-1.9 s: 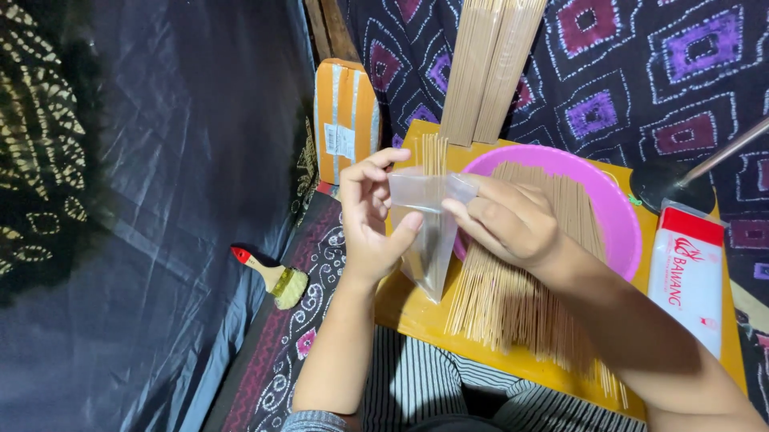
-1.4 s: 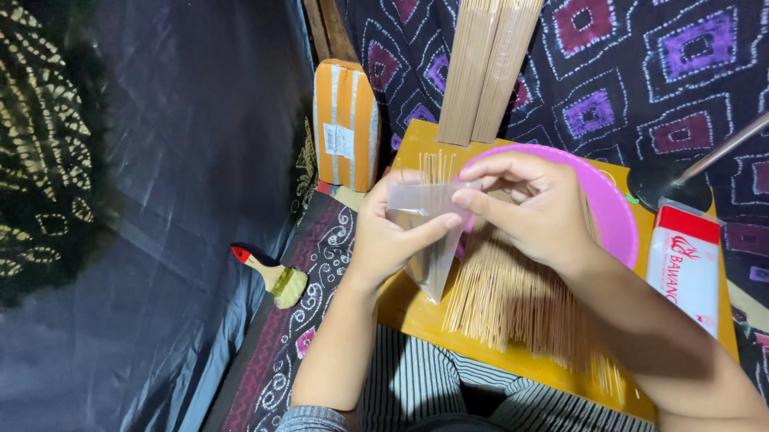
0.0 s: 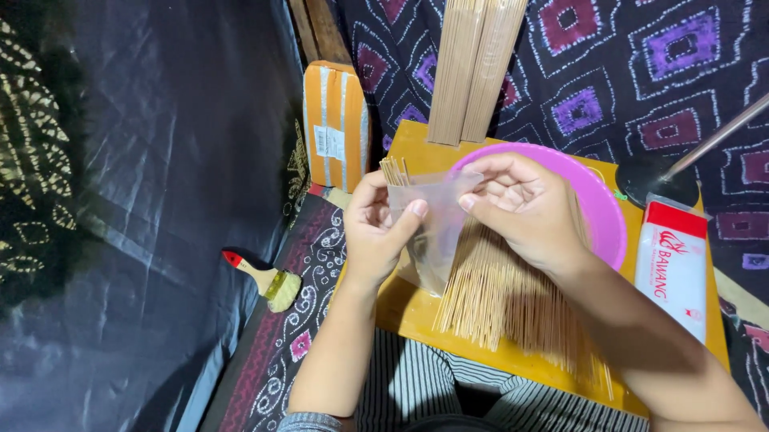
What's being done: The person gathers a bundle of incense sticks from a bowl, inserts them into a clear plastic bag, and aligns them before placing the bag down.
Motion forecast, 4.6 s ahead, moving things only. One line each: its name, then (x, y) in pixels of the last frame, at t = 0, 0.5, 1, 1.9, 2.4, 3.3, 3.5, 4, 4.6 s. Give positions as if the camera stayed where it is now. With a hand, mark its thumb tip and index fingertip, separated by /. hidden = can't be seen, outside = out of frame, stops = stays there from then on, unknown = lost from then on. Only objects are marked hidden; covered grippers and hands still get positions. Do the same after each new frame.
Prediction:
clear plastic bag: (431, 228) (430, 230) (429, 227) (433, 225) (432, 220) (436, 222) (435, 225) (437, 216) (440, 211)
small bundle of incense sticks: (413, 216) (406, 212) (405, 213) (410, 213) (411, 219) (418, 207) (424, 213) stops
left hand: (425, 202)/(406, 181) (450, 192)/(445, 189) (442, 191)/(436, 190) (442, 193)/(437, 186) (470, 202)/(443, 170) (467, 184)/(449, 180) (470, 189)/(456, 182) (473, 221)/(467, 193) (461, 221)/(459, 205)
right hand: (466, 204)/(472, 167) (459, 212)/(479, 169) (450, 203)/(456, 209) (456, 204)/(458, 197) (445, 202)/(453, 200) (447, 235)/(448, 232) (469, 203)/(470, 190) (472, 200)/(472, 212) (476, 191)/(475, 201)

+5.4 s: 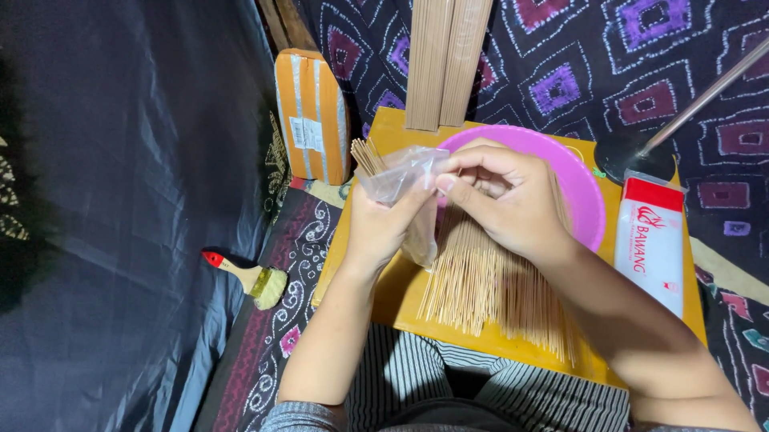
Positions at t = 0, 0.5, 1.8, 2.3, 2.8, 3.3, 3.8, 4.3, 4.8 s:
clear plastic bag: (411, 200) (416, 208) (430, 199) (426, 204) (416, 214) (431, 218) (429, 213) (440, 214) (420, 232)
small bundle of incense sticks: (390, 192) (402, 205) (411, 191) (410, 194) (408, 197) (421, 207) (419, 204) (417, 208) (426, 220)
left hand: (436, 185)/(424, 161) (454, 194)/(433, 167) (410, 172)/(374, 149) (412, 170)/(395, 183) (390, 175)/(384, 177) (416, 177)/(400, 192) (416, 201)/(385, 152) (425, 199)/(405, 189) (436, 213)/(442, 213)
right hand: (437, 182)/(434, 171) (441, 182)/(435, 174) (461, 163)/(462, 150) (450, 183)/(457, 164) (429, 210)/(430, 191) (428, 198)/(426, 181) (448, 187)/(451, 162) (475, 182)/(478, 144) (464, 207)/(462, 164)

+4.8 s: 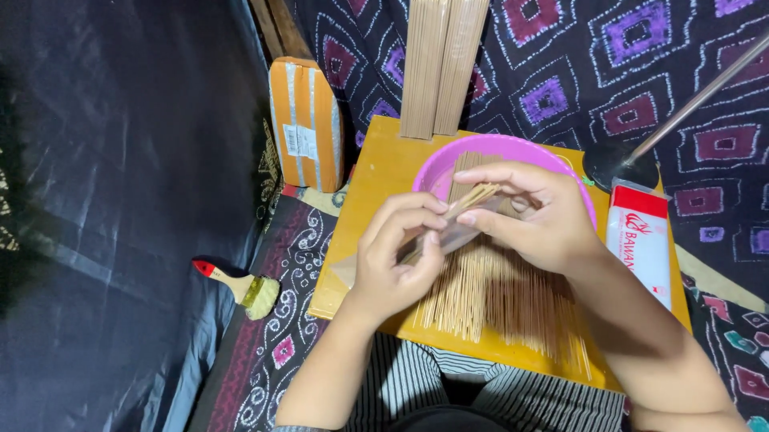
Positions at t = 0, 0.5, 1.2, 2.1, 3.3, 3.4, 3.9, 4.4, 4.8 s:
clear plastic bag: (421, 246) (442, 274) (437, 259) (400, 290) (428, 312) (422, 301) (467, 299) (494, 338) (484, 349)
small bundle of incense sticks: (427, 234) (435, 256) (419, 235) (399, 303) (430, 323) (428, 311) (480, 315) (505, 333) (494, 343)
left hand: (437, 228)/(443, 227) (426, 230)/(427, 226) (442, 236)/(433, 227) (476, 302)/(467, 301) (490, 329)/(482, 324) (486, 315)/(486, 308) (507, 303)/(499, 269) (491, 293)/(467, 296) (475, 294)/(452, 304)
right hand: (464, 221)/(461, 179) (447, 217)/(448, 194) (450, 205)/(452, 179) (498, 300)/(495, 304) (526, 361)/(532, 309) (502, 351)/(536, 300) (547, 321)/(591, 293) (528, 329)/(583, 305) (491, 319)/(511, 314)

